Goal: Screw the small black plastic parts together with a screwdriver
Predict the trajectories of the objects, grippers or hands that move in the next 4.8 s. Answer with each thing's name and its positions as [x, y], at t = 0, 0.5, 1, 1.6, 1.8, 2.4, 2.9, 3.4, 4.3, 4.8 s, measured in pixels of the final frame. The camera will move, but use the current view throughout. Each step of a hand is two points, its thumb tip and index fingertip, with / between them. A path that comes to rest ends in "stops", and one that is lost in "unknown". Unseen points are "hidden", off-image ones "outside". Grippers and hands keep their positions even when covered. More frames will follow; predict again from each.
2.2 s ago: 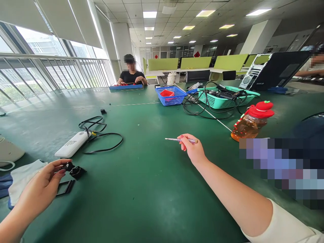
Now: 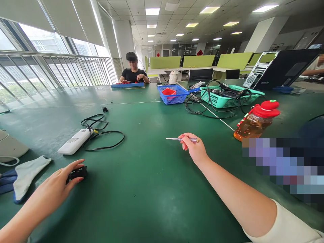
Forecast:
small silver screwdriver: [183, 139] [182, 139] [180, 146] [180, 157] [178, 163] [178, 158] [182, 150] [182, 151] [180, 144] [182, 140]
black rectangular plastic frame: [76, 175] [78, 178] [150, 159] [163, 151] stops
small black plastic block: [83, 172] [84, 175] [154, 159] [167, 150] stops
small black plastic block: [75, 175] [76, 176] [148, 158] [160, 150] stops
left hand: [81, 175]/[82, 161] [80, 177]/[80, 162] [150, 163]/[151, 156] [166, 156]/[166, 147] [165, 156]/[167, 148] [165, 154]/[166, 147] [165, 154]/[165, 147] [165, 154]/[166, 147] [163, 153]/[165, 143] [164, 155]/[164, 148]
right hand: [181, 135]/[179, 140] [181, 135]/[178, 140] [177, 141]/[176, 148] [177, 154]/[177, 161] [173, 161]/[173, 166] [170, 156]/[173, 162] [179, 142]/[178, 154] [180, 142]/[179, 155] [175, 142]/[176, 145] [180, 137]/[186, 133]

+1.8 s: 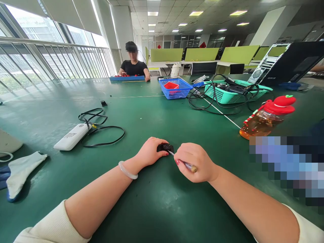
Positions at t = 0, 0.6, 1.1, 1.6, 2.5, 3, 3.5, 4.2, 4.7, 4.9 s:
small silver screwdriver: [183, 162] [184, 157] [188, 148] [188, 149] [185, 141] [187, 137] stops
right hand: [178, 160]/[178, 166] [175, 154]/[178, 161] [185, 139]/[182, 152] [186, 140]/[184, 153] [179, 139]/[180, 143] [185, 134]/[191, 129] [186, 133]/[195, 129] [189, 132]/[194, 129] stops

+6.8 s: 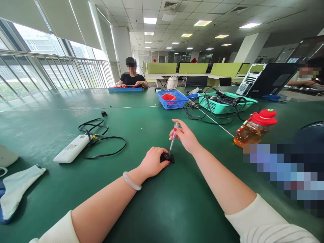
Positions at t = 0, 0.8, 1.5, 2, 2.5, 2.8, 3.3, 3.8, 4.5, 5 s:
right hand: [173, 128]/[171, 121] [178, 133]/[178, 127] [176, 134]/[176, 126] [173, 136]/[175, 125] [172, 138]/[175, 127] [172, 137]/[175, 129] stops

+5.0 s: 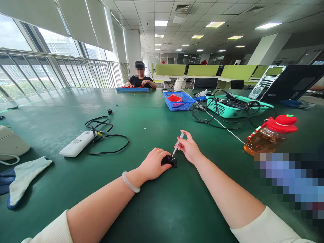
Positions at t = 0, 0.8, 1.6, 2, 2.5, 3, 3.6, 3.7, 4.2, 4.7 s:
small silver screwdriver: [178, 144] [178, 144] [177, 149] [177, 145] [175, 144] [172, 150] [175, 148] stops
black rectangular plastic frame: [169, 161] [169, 161] [169, 161] [166, 157] stops
small black plastic block: [173, 161] [173, 163] [176, 175] stops
left hand: [171, 166]/[172, 157] [171, 166]/[173, 158] [171, 165]/[173, 158] [167, 160]/[169, 153] [165, 159]/[168, 152] [166, 159]/[167, 155] [166, 159]/[167, 153] stops
right hand: [176, 138]/[181, 131] [176, 138]/[179, 132] [174, 142]/[174, 133] [177, 138]/[181, 130] [171, 143]/[176, 132] [167, 153]/[169, 147] [172, 149]/[175, 141] [172, 149]/[175, 141] [170, 147]/[170, 137] [170, 146]/[170, 138]

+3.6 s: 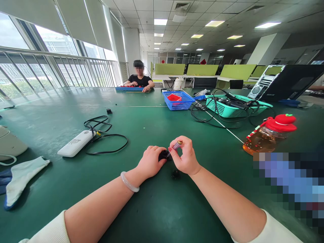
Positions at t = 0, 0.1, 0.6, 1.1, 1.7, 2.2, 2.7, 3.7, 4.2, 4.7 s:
small silver screwdriver: [174, 148] [174, 148] [173, 147] [173, 146] [174, 147] [168, 154] [167, 151] [179, 152] [180, 154] [178, 151]
left hand: [165, 159]/[166, 153] [165, 159]/[166, 153] [165, 159]/[166, 152] [165, 160]/[167, 151] [164, 159]/[166, 151] [165, 158]/[166, 158] [165, 158]/[166, 157] [166, 162]/[168, 151] [167, 162]/[168, 151] [165, 156]/[168, 146]
right hand: [171, 148]/[174, 141] [171, 148]/[174, 141] [169, 146]/[169, 137] [169, 145]/[170, 138] [171, 143]/[174, 135] [164, 153]/[162, 150] [165, 152]/[160, 147] [179, 151]/[177, 146] [180, 152]/[180, 148] [178, 151]/[177, 147]

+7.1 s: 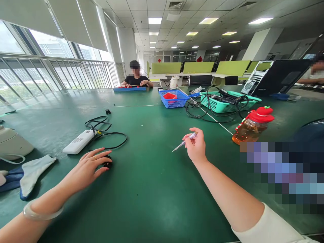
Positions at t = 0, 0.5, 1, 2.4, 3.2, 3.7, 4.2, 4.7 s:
black rectangular plastic frame: hidden [97, 159] [96, 157] hidden [88, 157] [95, 163] stops
small black plastic block: [107, 163] [105, 159] [105, 159] [105, 160] [102, 164] [101, 162] stops
small black plastic block: hidden [99, 154] [100, 156] [101, 159] [98, 165] [95, 163] stops
left hand: [109, 168]/[111, 164] [101, 154]/[103, 150] [103, 155]/[103, 150] [104, 157]/[104, 152] [92, 161]/[94, 151] [100, 167]/[103, 158] [98, 165]/[100, 155] [98, 165]/[99, 154]

